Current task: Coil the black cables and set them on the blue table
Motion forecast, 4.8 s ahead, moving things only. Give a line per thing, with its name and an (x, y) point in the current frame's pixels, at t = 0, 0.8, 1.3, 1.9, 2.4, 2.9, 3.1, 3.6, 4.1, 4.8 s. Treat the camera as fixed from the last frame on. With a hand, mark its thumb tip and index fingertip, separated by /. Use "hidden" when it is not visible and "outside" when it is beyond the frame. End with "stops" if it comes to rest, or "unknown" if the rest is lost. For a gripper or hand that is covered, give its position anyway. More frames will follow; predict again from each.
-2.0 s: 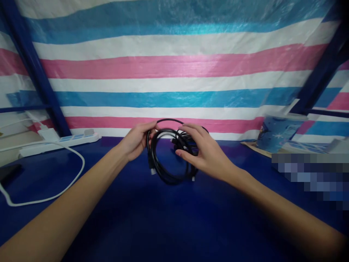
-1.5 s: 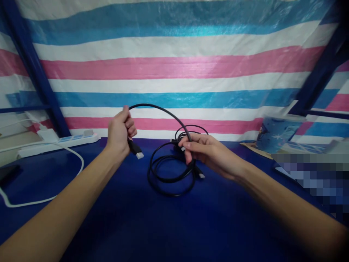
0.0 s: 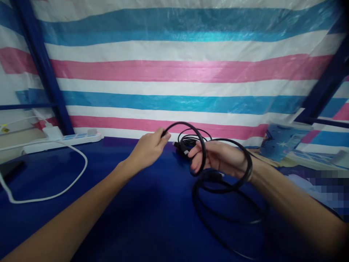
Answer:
thick black HDMI cable: (218, 175) (206, 160) (212, 182) (196, 144) (197, 166) (198, 159) (210, 165) (177, 125) (193, 148) (192, 158)
left hand: (169, 134)/(167, 140) (179, 145)/(177, 142) (200, 151)/(190, 149) (181, 145)/(184, 144) (207, 164)/(202, 164) (184, 136)/(192, 139) (183, 142)/(219, 160) (163, 116)/(151, 136) (182, 144)/(181, 151) (181, 142)/(177, 144)
right hand: (198, 143)/(191, 156) (213, 121)/(204, 130) (198, 153)/(203, 165) (184, 150)/(182, 150) (197, 166)/(201, 173) (198, 144)/(197, 145) (210, 147)/(201, 144) (196, 158)/(187, 144) (184, 154)/(194, 157) (194, 146)/(193, 145)

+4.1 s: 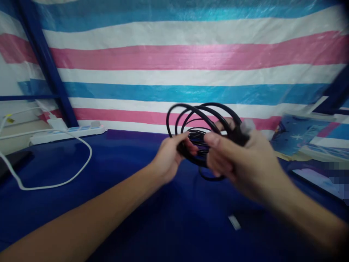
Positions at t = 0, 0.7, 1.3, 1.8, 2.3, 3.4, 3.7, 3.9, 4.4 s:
thick black HDMI cable: (204, 136) (203, 148) (211, 164) (193, 144) (205, 135) (209, 156) (219, 126) (257, 114) (207, 126)
left hand: (191, 133)/(190, 140) (190, 131)/(185, 134) (214, 149)/(206, 143) (181, 129)/(186, 133) (195, 137)/(195, 147) (220, 156)/(221, 166) (196, 113)/(194, 114) (190, 116)/(185, 114) unknown
right hand: (196, 141)/(207, 145) (204, 135)/(203, 134) (209, 145)/(200, 129) (174, 199)/(164, 147) (189, 164)/(187, 158) (206, 147)/(204, 148) (226, 113)/(232, 118) (261, 103)/(266, 105) (209, 126)/(205, 122)

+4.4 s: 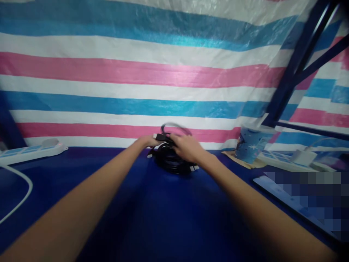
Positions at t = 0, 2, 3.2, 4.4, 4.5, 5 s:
thick black HDMI cable: (173, 146) (176, 160) (159, 173) (152, 161) (153, 164) (152, 180)
right hand: (176, 145)/(174, 140) (117, 246)/(119, 229) (163, 169)/(162, 173) (163, 168)/(154, 170) (160, 174)/(150, 175) (143, 203)/(140, 183)

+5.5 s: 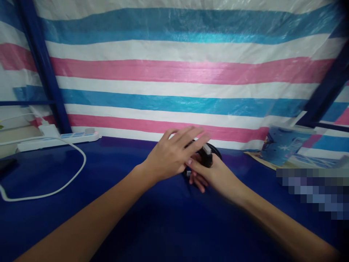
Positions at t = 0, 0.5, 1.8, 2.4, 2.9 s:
thick black HDMI cable: (201, 160) (191, 169) (184, 145) (191, 165) (197, 160)
left hand: (187, 150)/(207, 136) (192, 145)/(196, 138) (175, 136)/(184, 142) (183, 141)/(188, 132) (188, 143)/(189, 139)
right hand: (183, 157)/(195, 176) (188, 154)/(196, 172) (179, 179)/(169, 158) (196, 144)/(195, 166) (198, 143)/(205, 156)

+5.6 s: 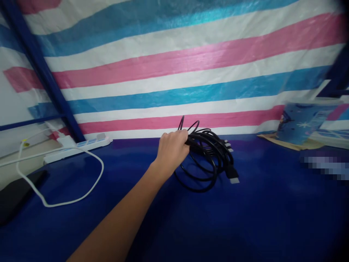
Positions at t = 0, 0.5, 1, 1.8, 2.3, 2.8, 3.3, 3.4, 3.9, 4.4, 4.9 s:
thick black HDMI cable: (201, 162) (197, 160) (194, 161) (213, 141) (207, 165) (189, 161) (208, 166) (211, 172) (193, 156) (170, 139) (179, 149)
left hand: (183, 138)/(183, 142) (183, 139)/(182, 141) (183, 139)/(187, 140) (198, 132)/(194, 140) (204, 123)/(206, 131) (191, 141)/(194, 143) (192, 136)/(198, 124) (199, 141)/(207, 132) (180, 132)/(184, 129) (155, 119)/(157, 116) (171, 129)/(172, 128)

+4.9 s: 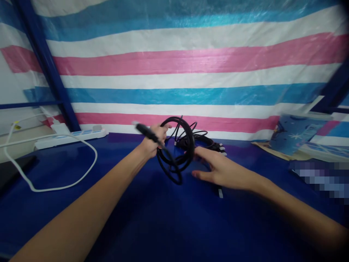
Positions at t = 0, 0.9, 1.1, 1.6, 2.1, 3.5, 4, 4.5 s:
thick black HDMI cable: (176, 148) (197, 150) (208, 141) (217, 141) (204, 163) (199, 163) (176, 147) (205, 146)
left hand: (170, 128)/(171, 127) (181, 140)/(183, 141) (186, 133)/(190, 135) (170, 126)/(177, 105) (196, 142)/(197, 125) (194, 135)/(199, 128) unknown
right hand: (193, 174)/(185, 156) (200, 150)/(202, 126) (214, 136)/(211, 126) (224, 127)/(231, 129) (197, 147)/(210, 174) (193, 157)/(219, 180) (195, 159)/(177, 156) (204, 136)/(208, 145)

